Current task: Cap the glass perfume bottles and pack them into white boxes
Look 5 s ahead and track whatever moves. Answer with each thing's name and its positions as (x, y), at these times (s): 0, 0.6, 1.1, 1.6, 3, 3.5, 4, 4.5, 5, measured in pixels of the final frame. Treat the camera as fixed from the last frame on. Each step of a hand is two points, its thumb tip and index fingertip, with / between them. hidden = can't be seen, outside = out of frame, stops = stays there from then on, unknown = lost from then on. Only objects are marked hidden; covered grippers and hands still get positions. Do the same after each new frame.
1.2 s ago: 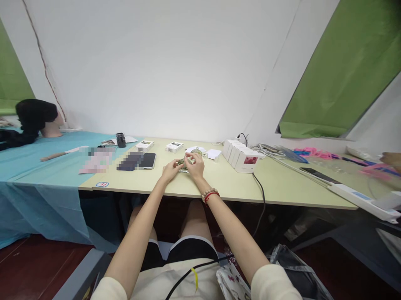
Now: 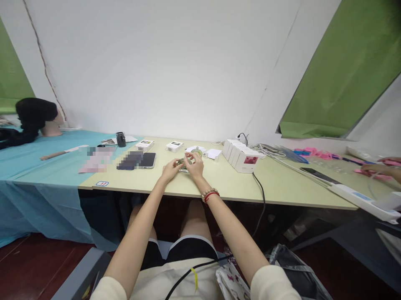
right hand: (187, 158)/(186, 155) (187, 157)/(186, 155) (186, 158)/(187, 153) (202, 164)/(205, 160) (206, 164)/(213, 157) (204, 166)/(210, 161) (208, 165)/(212, 162) (210, 165)/(208, 162) (209, 160)/(208, 159)

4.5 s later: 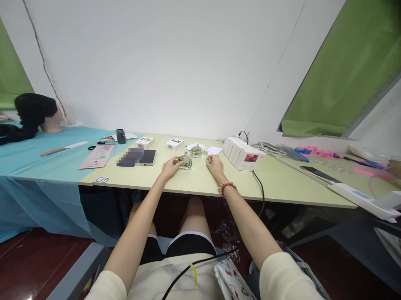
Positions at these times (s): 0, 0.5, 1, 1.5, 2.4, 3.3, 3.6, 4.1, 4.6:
small silver perfume cap: (209, 158) (208, 156) (206, 159) (204, 158) (194, 149) (188, 153) (188, 155) (188, 154) (192, 152)
right hand: (210, 163)/(208, 159) (209, 158)/(208, 156) (204, 162)/(206, 157) (204, 162)/(202, 156) (195, 152)/(193, 146) (190, 154)/(186, 149) (186, 157)/(186, 152) (182, 161)/(188, 150) (186, 160)/(192, 152)

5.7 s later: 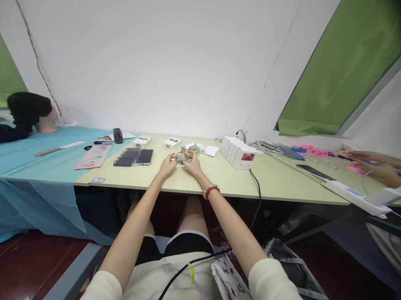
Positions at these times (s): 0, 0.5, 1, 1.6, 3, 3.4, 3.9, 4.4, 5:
round glass perfume bottle: (180, 158) (186, 158) (199, 156) (199, 155) (192, 157) (194, 154) (198, 157) (204, 151) (194, 153)
small silver perfume cap: (184, 150) (191, 153) hidden hidden hidden hidden hidden (215, 145) (199, 140)
white perfume box with green picture: (172, 142) (172, 142) (172, 142) (172, 142) (170, 138) (169, 148) (179, 154) (187, 155) (185, 158)
left hand: (176, 163)/(176, 154) (175, 166)/(180, 159) (177, 160)/(176, 155) (177, 154)/(175, 145) (168, 142)/(163, 138) (171, 153)/(168, 147) (180, 161)/(176, 147) (181, 167)/(183, 147) (186, 166)/(181, 150)
right hand: (185, 162)/(188, 152) (182, 159)/(190, 151) (196, 161)/(199, 155) (196, 160)/(199, 154) (187, 158)/(190, 155) (190, 159)/(195, 153) (198, 154)/(202, 151) (208, 151)/(213, 146) (195, 152)/(198, 147)

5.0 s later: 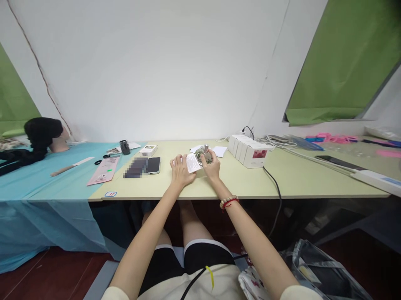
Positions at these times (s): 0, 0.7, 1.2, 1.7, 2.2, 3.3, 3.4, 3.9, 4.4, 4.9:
round glass perfume bottle: (202, 157) (183, 151) (181, 158) (184, 161) (188, 164) hidden hidden hidden hidden (202, 148)
small silver perfume cap: (205, 143) (186, 140) hidden hidden hidden hidden hidden hidden hidden (202, 187)
white perfume box with green picture: (193, 163) (184, 161) (181, 162) (184, 163) (187, 165) (182, 160) (183, 163) (183, 160) (180, 159) (180, 155)
left hand: (195, 171)/(188, 156) (191, 165)/(174, 151) (189, 163)/(174, 154) (191, 167)/(177, 156) (193, 173)/(183, 162) (191, 166)/(176, 156) (191, 168)/(177, 155) (188, 168)/(178, 152) (184, 164)/(172, 150) (183, 165)/(171, 150)
right hand: (202, 155)/(205, 151) (184, 148)/(187, 142) (179, 157)/(180, 155) (181, 157)/(180, 155) (191, 163)/(187, 160) (187, 148)/(184, 149) (187, 156)/(184, 158) (188, 160)/(186, 162) (182, 156)/(183, 158) (207, 139)/(206, 138)

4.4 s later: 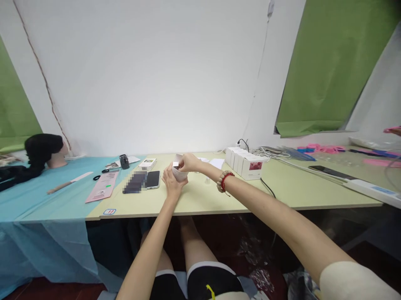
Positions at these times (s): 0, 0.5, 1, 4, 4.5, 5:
round glass perfume bottle: hidden (201, 161) (215, 173) (212, 173) (212, 172) (220, 181)
white perfume box with green picture: (179, 172) (180, 169) (179, 165) (170, 174) stops
left hand: (184, 178)/(172, 163) (183, 179)/(171, 164) (183, 175)/(171, 161) (176, 190)/(180, 186) (184, 190)/(186, 190) (187, 190)/(188, 187)
right hand: (181, 169)/(183, 172) (204, 152)/(203, 152) (217, 167)/(216, 167) (266, 294)/(266, 298) (210, 174)/(211, 175) (222, 182)/(221, 183)

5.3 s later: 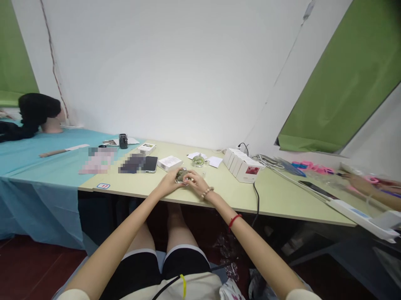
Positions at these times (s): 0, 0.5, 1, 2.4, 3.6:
left hand: (186, 185)/(185, 169) (182, 177)/(181, 167) stops
right hand: (185, 179)/(183, 182) (186, 160)/(182, 160) (182, 164)/(180, 164) stops

